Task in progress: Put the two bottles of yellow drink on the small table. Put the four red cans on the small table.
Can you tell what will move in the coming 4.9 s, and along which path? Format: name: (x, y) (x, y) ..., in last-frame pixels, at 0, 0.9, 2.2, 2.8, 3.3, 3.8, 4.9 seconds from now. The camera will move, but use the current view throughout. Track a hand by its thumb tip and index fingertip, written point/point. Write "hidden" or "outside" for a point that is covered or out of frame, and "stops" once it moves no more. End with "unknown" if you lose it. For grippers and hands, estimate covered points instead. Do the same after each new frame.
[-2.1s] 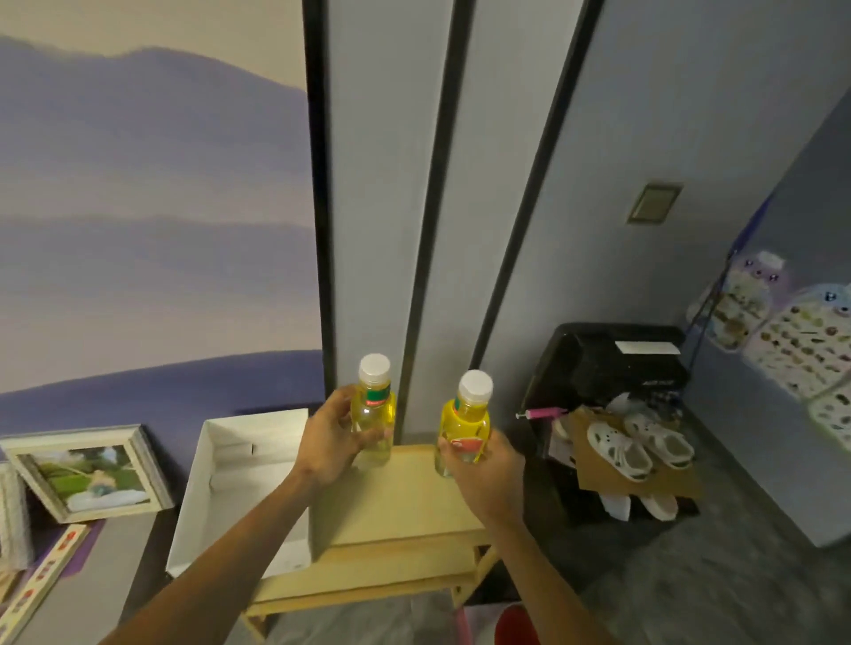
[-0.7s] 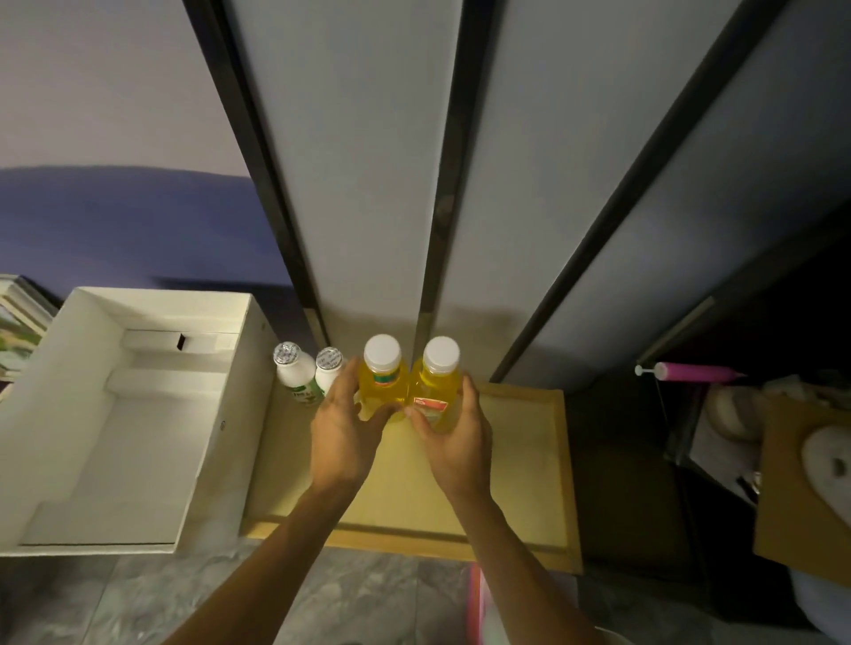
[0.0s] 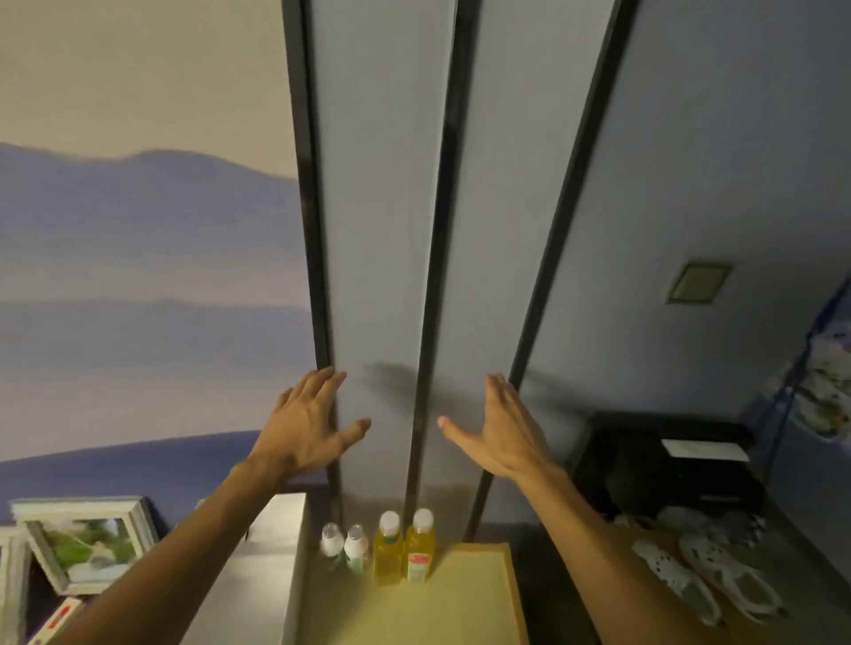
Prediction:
left hand: (370, 413)/(343, 366) outside unknown
right hand: (439, 414)/(492, 367) outside/(6, 395) unknown

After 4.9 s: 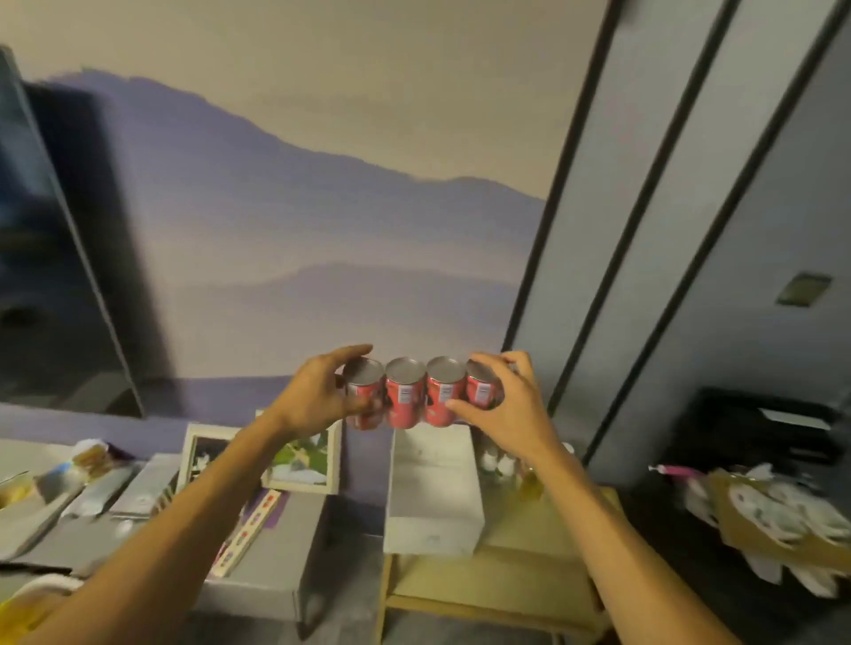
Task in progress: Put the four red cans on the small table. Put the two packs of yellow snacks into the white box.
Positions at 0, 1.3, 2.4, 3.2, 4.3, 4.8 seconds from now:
pack of four red cans: (424, 391) (540, 487) (522, 494) stops
left hand: (378, 404)/(371, 348) (516, 496)/(507, 465) (532, 435)/(513, 412) (534, 282)/(480, 260) outside outside
right hand: (452, 405)/(472, 358) (556, 495)/(569, 473) (581, 449)/(591, 424) (603, 291)/(609, 264) (50, 482)/(66, 434) outside/(5, 513)

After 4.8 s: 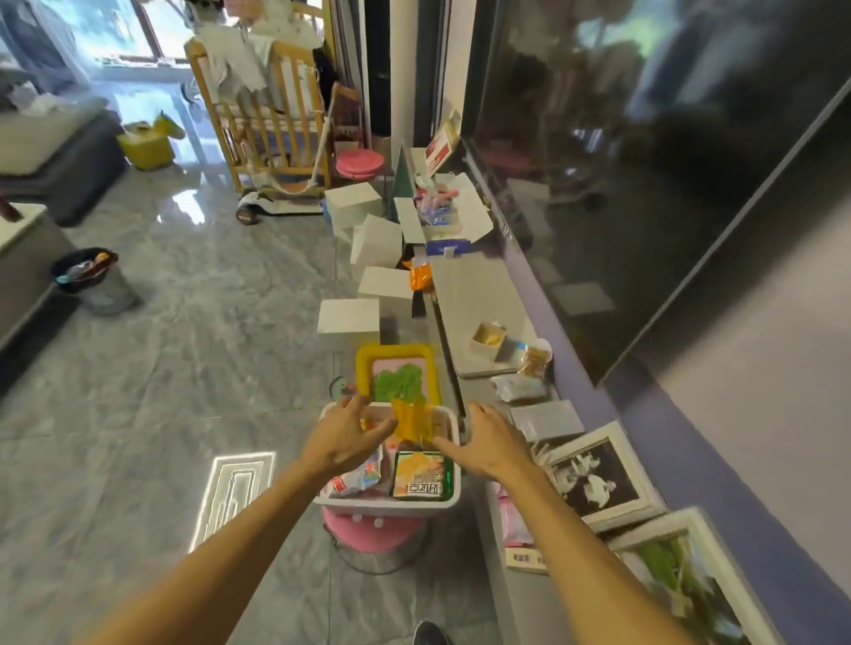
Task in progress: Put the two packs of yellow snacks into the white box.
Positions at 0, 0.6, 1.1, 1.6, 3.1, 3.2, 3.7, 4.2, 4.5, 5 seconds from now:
yellow snack pouch: (404, 420) (405, 420) (408, 402) (436, 294) hidden hidden outside outside outside outside
yellow snack pouch: (422, 423) (425, 422) (431, 407) (485, 307) hidden hidden outside outside outside outside
left hand: (398, 418)/(377, 405) (423, 445)/(405, 425) (420, 424)/(409, 427) (447, 328)/(430, 331) unknown
right hand: (431, 436)/(463, 400) (416, 449)/(439, 410) (424, 423)/(441, 401) (470, 327)/(489, 304) unknown

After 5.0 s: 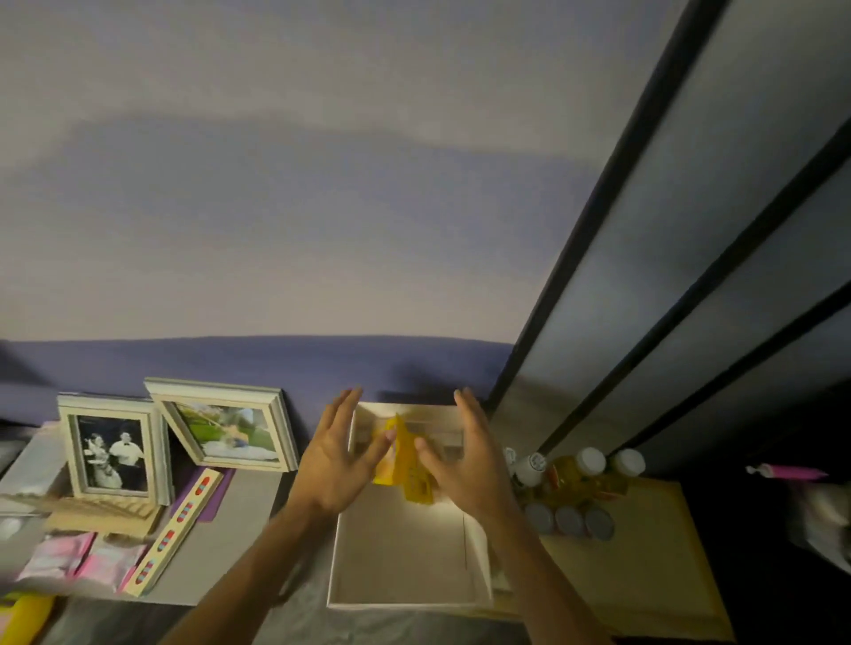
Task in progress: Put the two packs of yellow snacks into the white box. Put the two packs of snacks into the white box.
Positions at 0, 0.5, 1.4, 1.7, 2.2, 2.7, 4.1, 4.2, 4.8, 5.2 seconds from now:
left hand: (390, 432)/(357, 383) (217, 289)/(185, 209) unknown
right hand: (416, 438)/(460, 389) (410, 312)/(497, 216) unknown

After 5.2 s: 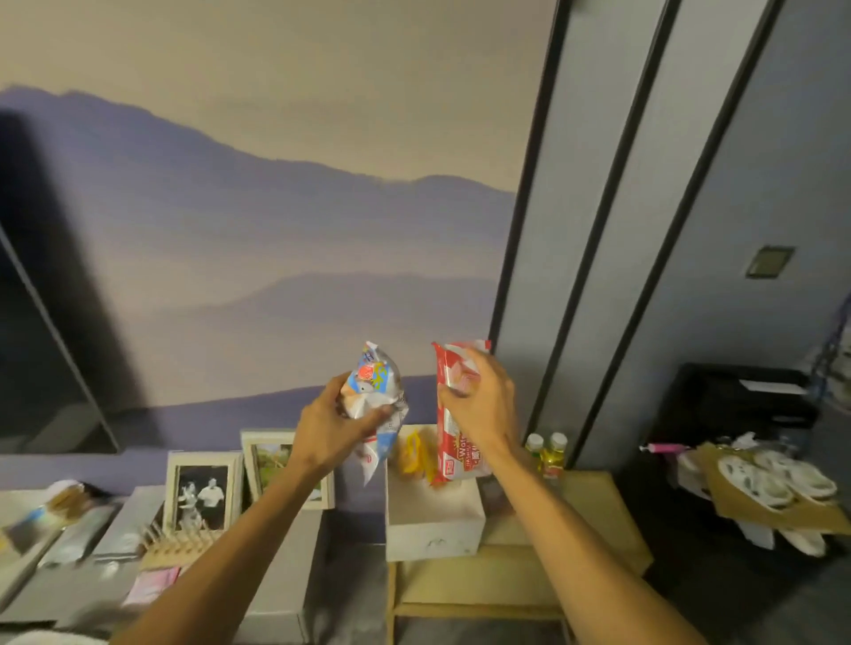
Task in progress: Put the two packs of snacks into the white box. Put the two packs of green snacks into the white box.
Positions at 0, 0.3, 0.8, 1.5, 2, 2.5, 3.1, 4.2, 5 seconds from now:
white and blue snack bag: (374, 403) (411, 405) (419, 458) (413, 480) stops
red and white snack bag: (460, 408) (475, 407) (455, 451) (446, 482) (451, 488) stops
left hand: (391, 404)/(364, 378) (421, 405)/(396, 391) (426, 456)/(413, 445) (428, 485)/(402, 475) (403, 391)/(377, 373) (291, 359)/(244, 338) outside outside outside
right hand: (439, 385)/(460, 344) (455, 385)/(477, 357) (437, 442)/(454, 422) (431, 477)/(446, 457) (447, 390)/(473, 367) (370, 346)/(393, 309) (34, 483)/(80, 409) outside outside

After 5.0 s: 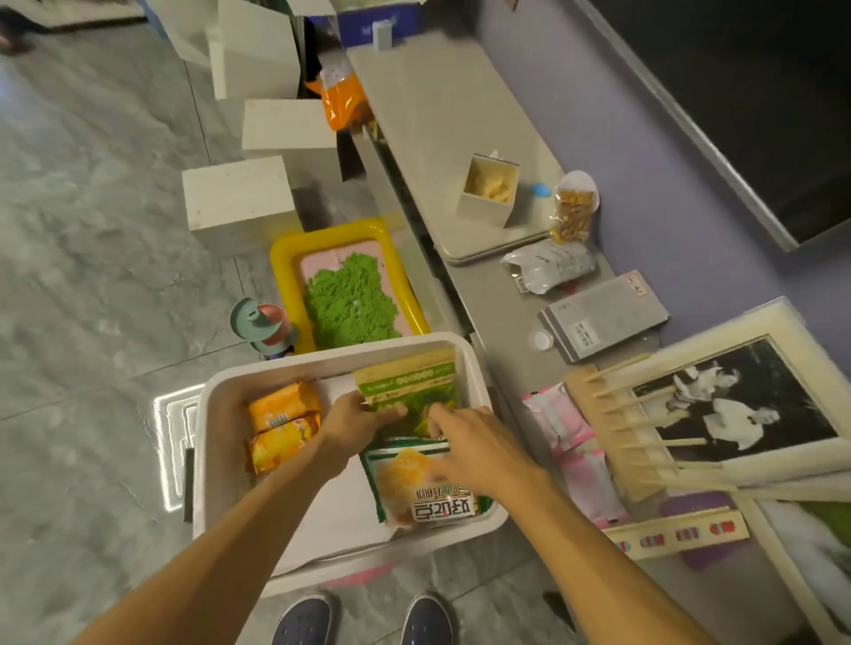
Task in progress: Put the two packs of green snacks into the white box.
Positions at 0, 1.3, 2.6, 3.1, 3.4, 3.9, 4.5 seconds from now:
olive green snack bag: (410, 394) hidden hidden outside outside hidden hidden

